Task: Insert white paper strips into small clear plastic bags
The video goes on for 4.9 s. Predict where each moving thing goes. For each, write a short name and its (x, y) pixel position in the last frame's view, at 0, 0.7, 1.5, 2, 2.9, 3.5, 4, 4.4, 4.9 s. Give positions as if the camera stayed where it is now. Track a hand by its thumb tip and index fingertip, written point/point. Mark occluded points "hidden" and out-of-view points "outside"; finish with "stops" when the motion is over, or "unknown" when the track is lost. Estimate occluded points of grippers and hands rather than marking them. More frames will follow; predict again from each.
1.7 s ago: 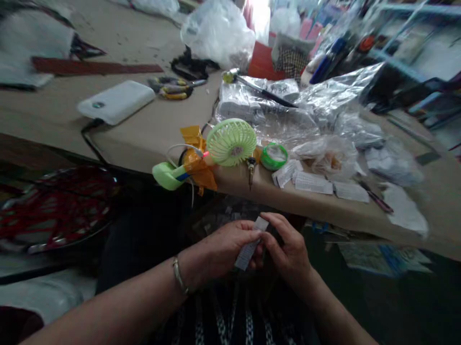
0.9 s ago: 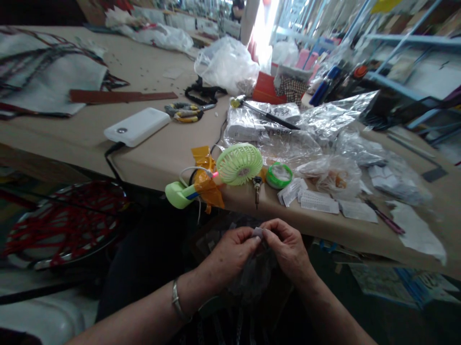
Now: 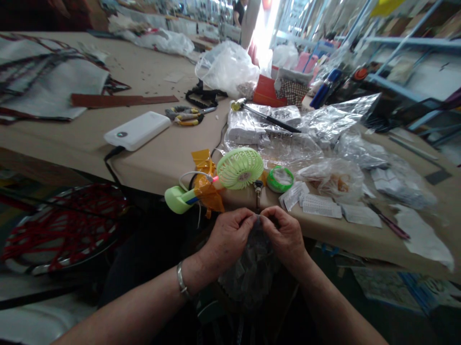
white paper label strip: hidden hidden (292, 198) (293, 204) (281, 249) (284, 255) (278, 250) (279, 255) (277, 262)
left hand: (255, 218)/(259, 227) (256, 217)/(260, 227) (248, 242)/(253, 243) (267, 253)/(271, 258) (292, 237)/(293, 240) (295, 240)/(300, 242) (290, 239)/(293, 240) (290, 243)/(292, 245) (294, 244)/(296, 247)
right hand: (262, 218)/(261, 221) (262, 218)/(261, 223) (299, 194)/(296, 186) (296, 218)/(291, 216) (315, 224)/(312, 215) (289, 263)/(281, 261) (317, 246)/(321, 226) (352, 238)/(351, 223) (291, 269)/(282, 267)

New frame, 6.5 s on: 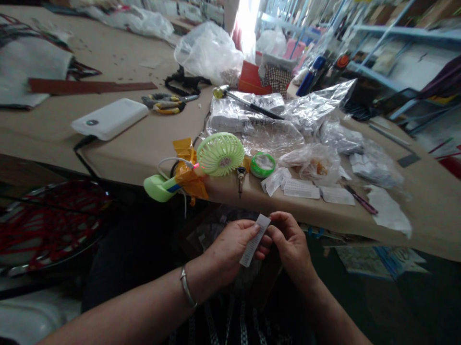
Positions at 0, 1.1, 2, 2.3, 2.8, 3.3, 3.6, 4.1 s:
white paper label strip: (254, 241) (252, 260) (236, 244) (237, 228) (238, 208) stops
left hand: (264, 225)/(271, 234) (271, 251)/(269, 258) (252, 231)/(252, 240) (247, 224)/(244, 241) (238, 207)/(242, 213) (236, 202)/(241, 211) stops
right hand: (269, 228)/(271, 221) (263, 248)/(254, 236) (252, 223)/(251, 223) (243, 219)/(245, 223) (242, 206)/(241, 209) (243, 203)/(242, 205) (243, 201)/(242, 205) (242, 206)/(242, 207)

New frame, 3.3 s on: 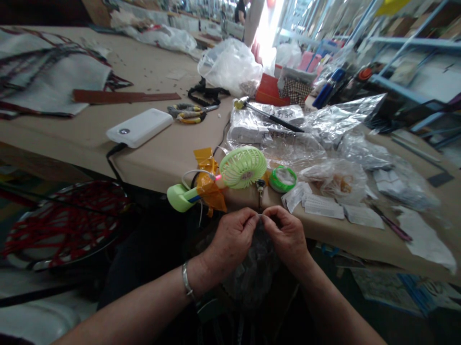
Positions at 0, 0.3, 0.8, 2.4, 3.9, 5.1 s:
white paper label strip: hidden hidden hidden (298, 205) (286, 259) (280, 273)
right hand: (264, 218)/(263, 221) (264, 216)/(263, 220) (264, 222)/(262, 223) (299, 218)/(294, 220) (320, 227)/(315, 215) (333, 254)/(340, 234)

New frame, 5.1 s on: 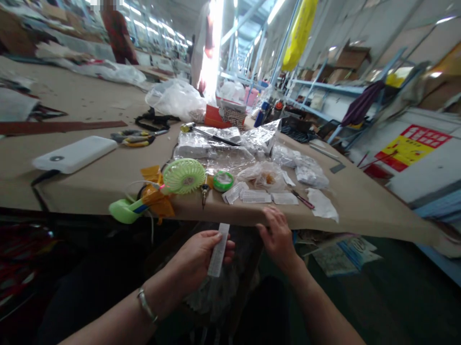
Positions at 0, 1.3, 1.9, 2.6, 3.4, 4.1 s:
white paper label strip: (218, 250) (213, 261) (210, 263) (207, 277) (206, 284) (199, 275)
left hand: (227, 237)/(230, 236) (222, 247)/(223, 247) (220, 246)/(222, 249) (219, 257)/(223, 262) (221, 269)/(223, 274) (213, 258)/(212, 267)
right hand: (259, 227)/(260, 211) (220, 270)/(214, 271) (223, 265)/(218, 255) (218, 247)/(221, 251) (213, 269)/(212, 265) (213, 252)/(210, 238)

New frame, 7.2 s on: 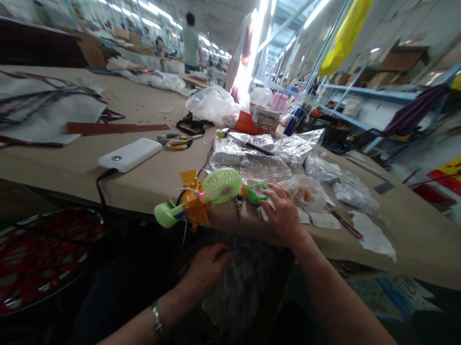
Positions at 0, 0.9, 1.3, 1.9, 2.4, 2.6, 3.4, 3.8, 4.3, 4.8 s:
white paper label strip: hidden (264, 238) (256, 260) (257, 268) (253, 272) (252, 272) (250, 270) (251, 284) (249, 278) (248, 280)
white paper label strip: hidden hidden hidden (278, 236) (253, 268) (253, 267) hidden hidden hidden hidden
white paper label strip: hidden hidden hidden hidden hidden hidden (329, 225) (255, 266) (250, 273) hidden
left hand: (231, 253)/(235, 255) (260, 237)/(266, 244) (264, 244)/(267, 245) (266, 252)/(271, 253) (263, 252)/(265, 257) (264, 257)/(266, 257) (259, 255)/(261, 255) (261, 260)/(265, 262) (260, 261)/(261, 264) (262, 261)/(265, 265)
right hand: (263, 202)/(262, 196) (270, 254)/(265, 256) (285, 234)/(284, 218) (284, 247)/(278, 246) (259, 282)/(253, 284) (258, 285)/(251, 286) (328, 240)/(323, 235) (262, 292)/(254, 290) (254, 293)/(246, 294) (262, 285)/(259, 270)

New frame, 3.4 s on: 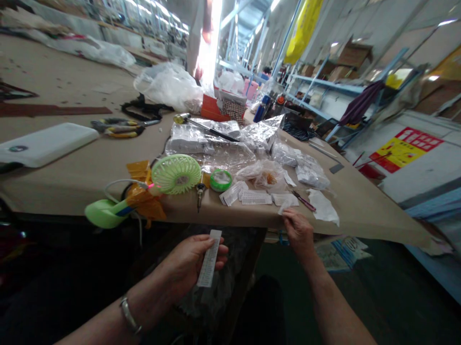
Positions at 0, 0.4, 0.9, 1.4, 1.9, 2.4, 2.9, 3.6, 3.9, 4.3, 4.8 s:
white paper label strip: (210, 258) (208, 271) (206, 265) (205, 267) (205, 277) (204, 283) (200, 277) (190, 272) (194, 242) (196, 226) (197, 220)
white paper label strip: (286, 204) (213, 253) (207, 261) hidden hidden hidden hidden hidden hidden hidden hidden
left hand: (219, 241)/(221, 241) (220, 246)/(223, 247) (217, 247)/(218, 250) (220, 247)/(223, 250) (220, 256)/(224, 263) (222, 266)/(223, 271) (216, 260)/(215, 269) (207, 250)/(204, 267) (201, 242)/(201, 257) (192, 224)/(198, 229) (192, 218)/(198, 226)
right hand: (285, 218)/(281, 214) (220, 276)/(210, 275) (212, 278)/(203, 281) (219, 269)/(215, 255) (216, 246)/(218, 251) (214, 266)/(208, 262) (216, 257)/(212, 240) (206, 245)/(207, 248) (199, 237)/(200, 241) (201, 223)/(200, 226) (202, 218)/(201, 221)

